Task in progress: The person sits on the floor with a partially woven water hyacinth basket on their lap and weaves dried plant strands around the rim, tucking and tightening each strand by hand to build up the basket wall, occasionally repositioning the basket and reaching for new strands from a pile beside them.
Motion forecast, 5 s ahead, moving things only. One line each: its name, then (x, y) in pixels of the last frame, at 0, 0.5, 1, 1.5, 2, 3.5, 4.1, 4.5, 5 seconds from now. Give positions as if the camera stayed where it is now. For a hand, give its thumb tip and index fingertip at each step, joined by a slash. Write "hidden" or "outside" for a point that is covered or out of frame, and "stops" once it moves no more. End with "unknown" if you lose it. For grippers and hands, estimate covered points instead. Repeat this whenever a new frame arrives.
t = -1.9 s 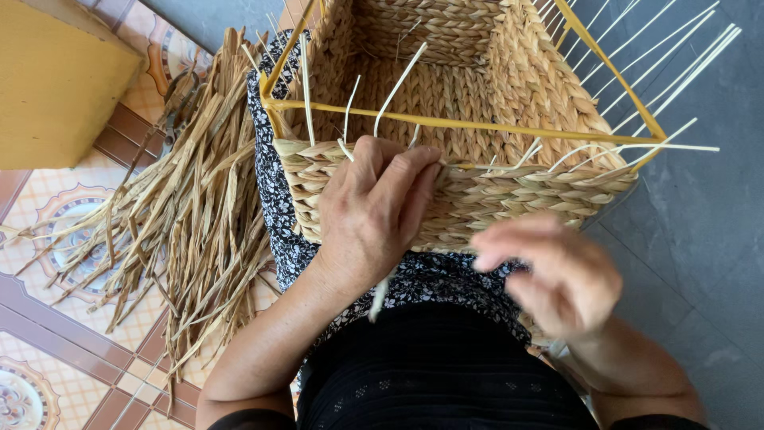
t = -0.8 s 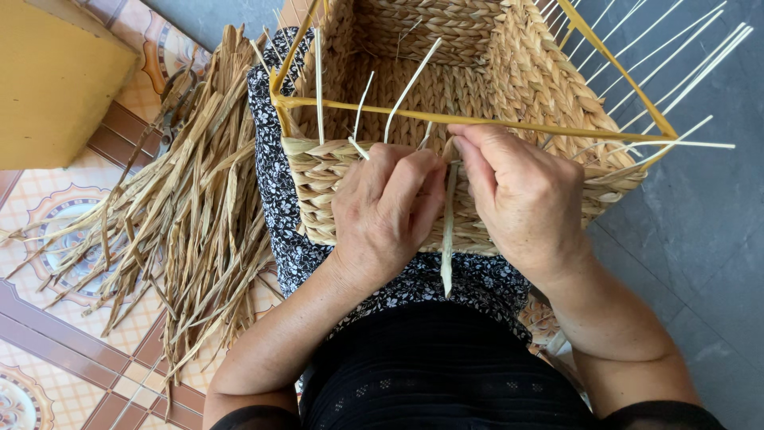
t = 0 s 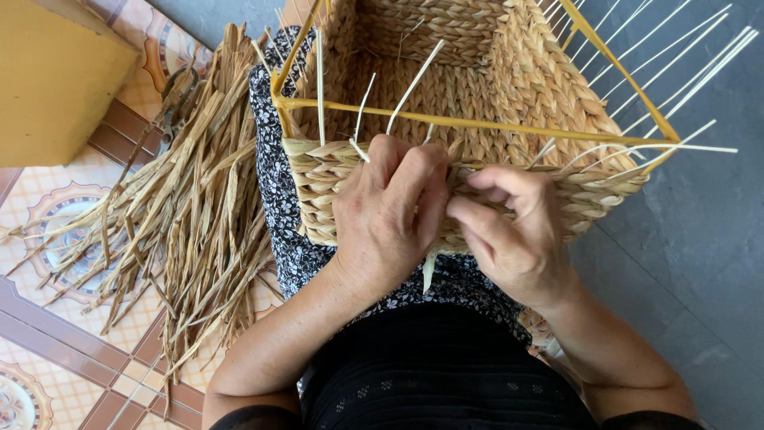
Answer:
dried water hyacinth strand: (431, 260) (484, 274) (489, 289) (582, 251) (506, 62) (465, 90) (462, 114) (468, 120) (466, 124)
left hand: (440, 174)/(443, 153) (437, 172)/(439, 154) (427, 188)/(453, 153) (436, 176)/(449, 151) (456, 164)/(450, 154) (427, 211)/(451, 171) (434, 218)/(456, 178) (427, 221)/(459, 180) (434, 224)/(457, 184)
right hand: (456, 209)/(450, 201) (460, 255)/(459, 245) (462, 270)/(462, 258) (524, 230)/(518, 205) (490, 0)/outside (473, 74)/(460, 89) (458, 121)/(444, 129) (462, 126)/(454, 135) (462, 138)/(448, 141)

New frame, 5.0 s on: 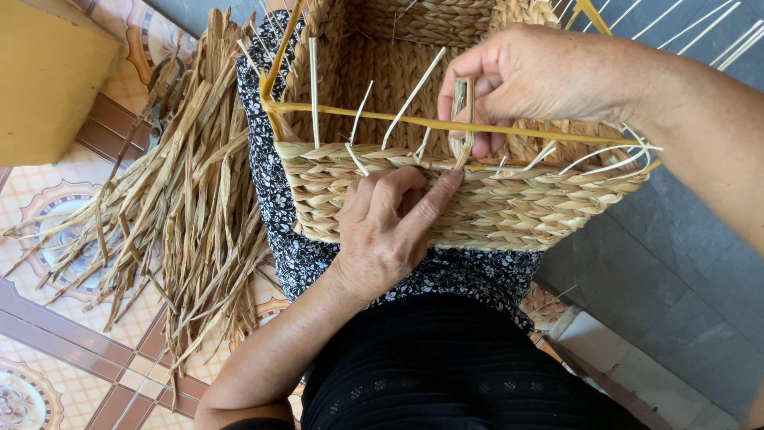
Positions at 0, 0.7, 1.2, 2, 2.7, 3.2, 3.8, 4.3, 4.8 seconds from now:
dried water hyacinth strand: (463, 110) (456, 181) (448, 185) (560, 229) (535, 118) (471, 69) (466, 89) (467, 106) (471, 106)
left hand: (432, 214)/(455, 173) (468, 233)/(463, 218) (441, 167)/(440, 149) (419, 173)/(445, 140) (420, 190)/(460, 135) (424, 185)/(460, 169) (418, 203)/(447, 166) (429, 191)/(456, 175) (423, 204)/(447, 166)
right hand: (459, 125)/(445, 128) (483, 64)/(477, 34) (455, 194)/(460, 175) (597, 261)/(629, 237) (489, 147)/(443, 123) (470, 37)/(460, 44) (476, 44)/(464, 38) (467, 113)/(452, 126) (471, 116)/(454, 123)

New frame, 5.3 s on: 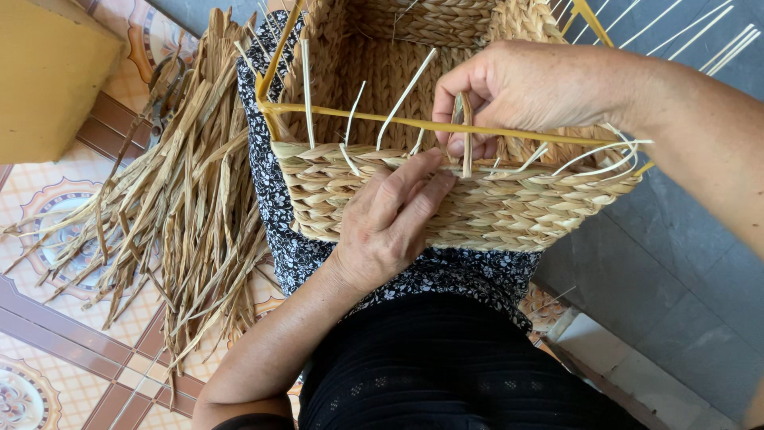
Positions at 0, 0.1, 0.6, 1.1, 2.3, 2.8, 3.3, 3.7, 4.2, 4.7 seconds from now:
dried water hyacinth strand: (464, 122) (464, 120) (452, 160) (451, 182) (556, 132) (533, 129) (517, 85) (482, 103) (498, 86) (493, 94)
left hand: (424, 198)/(449, 169) (428, 196)/(446, 172) (457, 203)/(448, 198) (452, 175)/(443, 155) (420, 176)/(467, 147) (424, 188)/(455, 134) (462, 157)/(456, 152) (456, 159)/(458, 145) (462, 155)/(457, 148) (456, 169)/(455, 149)
right hand: (443, 151)/(446, 143) (445, 149)/(448, 140) (467, 138)/(464, 134) (463, 209)/(472, 179) (614, 119)/(626, 97) (488, 140)/(457, 136) (531, 21)/(533, 14) (504, 96)/(493, 76) (513, 74)/(512, 50) (514, 65)/(490, 61)

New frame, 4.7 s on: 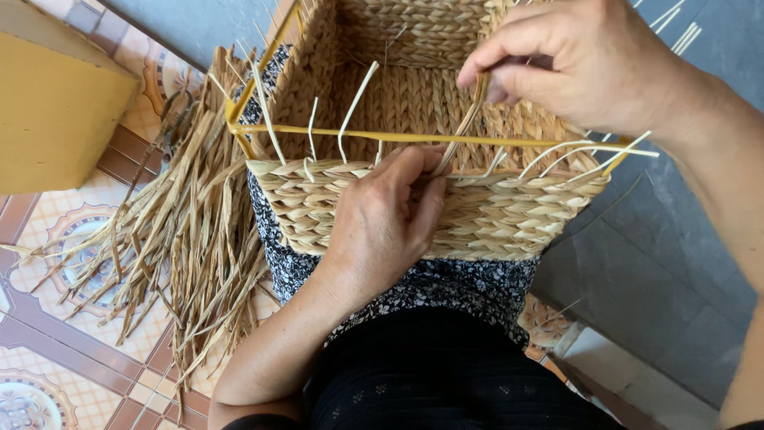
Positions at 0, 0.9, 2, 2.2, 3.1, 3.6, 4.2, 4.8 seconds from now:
dried water hyacinth strand: (473, 110) (453, 138) (463, 147) (464, 151) (459, 170) (449, 217) (499, 203) (462, 146)
left hand: (440, 183)/(438, 164) (442, 192)/(420, 166) (427, 214)/(454, 194) (427, 212)/(457, 192) (441, 176)/(438, 174) (436, 173)/(429, 169) (433, 197)/(450, 167) (441, 192)/(445, 161)
right hand: (491, 82)/(468, 79) (458, 140)/(441, 143) (446, 164)/(448, 162) (457, 170)/(454, 166) (552, 128)/(544, 110) (443, 245)/(449, 244) (547, 201)/(539, 191) (462, 164)/(433, 147)

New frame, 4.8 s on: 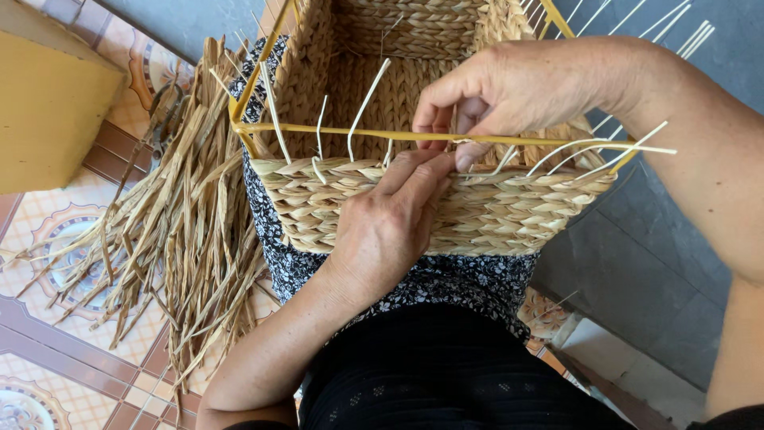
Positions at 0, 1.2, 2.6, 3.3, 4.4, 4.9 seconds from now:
dried water hyacinth strand: (462, 140) (457, 141) (463, 163) (466, 165) (494, 220) (531, 192)
left hand: (442, 187)/(447, 156) (450, 188)/(439, 175) (449, 192)/(440, 165) (453, 172)/(448, 169) (448, 174)/(449, 170) (428, 188)/(456, 167)
right hand: (463, 159)/(433, 141) (461, 130)/(448, 136) (460, 171)/(457, 173) (520, 238)/(526, 207) (504, 206)/(516, 182) (518, 190)/(519, 182)

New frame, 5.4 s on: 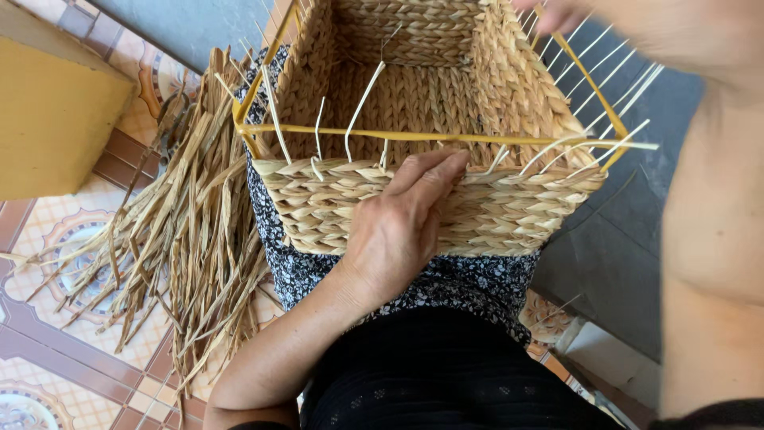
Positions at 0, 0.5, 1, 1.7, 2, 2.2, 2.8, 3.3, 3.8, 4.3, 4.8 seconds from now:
woven water hyacinth basket with yellow frame: (414, 128) (412, 129) (412, 130) (410, 133) (411, 132) (410, 130) (409, 131) (412, 132) (411, 132) (420, 130) (441, 124)
dried water hyacinth strand: (457, 148) (465, 124) (463, 140) (458, 166) (465, 177) (464, 173) (461, 174) (475, 222) (488, 226) (481, 158) (483, 128)
left hand: (439, 196)/(457, 155) (455, 175)/(450, 164) (456, 187)/(455, 181) (457, 195)/(437, 173) (453, 199)/(444, 180) (450, 182)/(449, 180) (443, 170)/(439, 173) (444, 188)/(449, 175) (454, 201)/(473, 168) (472, 176)/(465, 166) (479, 151)/(463, 146)
right hand: (489, 4)/(476, 12) (465, 124)/(469, 120) (475, 135)/(458, 117) (454, 156)/(454, 159) (462, 177)/(480, 176) (500, 138)/(481, 140) (468, 199)/(475, 191) (497, 277)/(503, 267) (552, 54)/(545, 52) (494, 45)/(480, 48) (485, 141)/(455, 134)

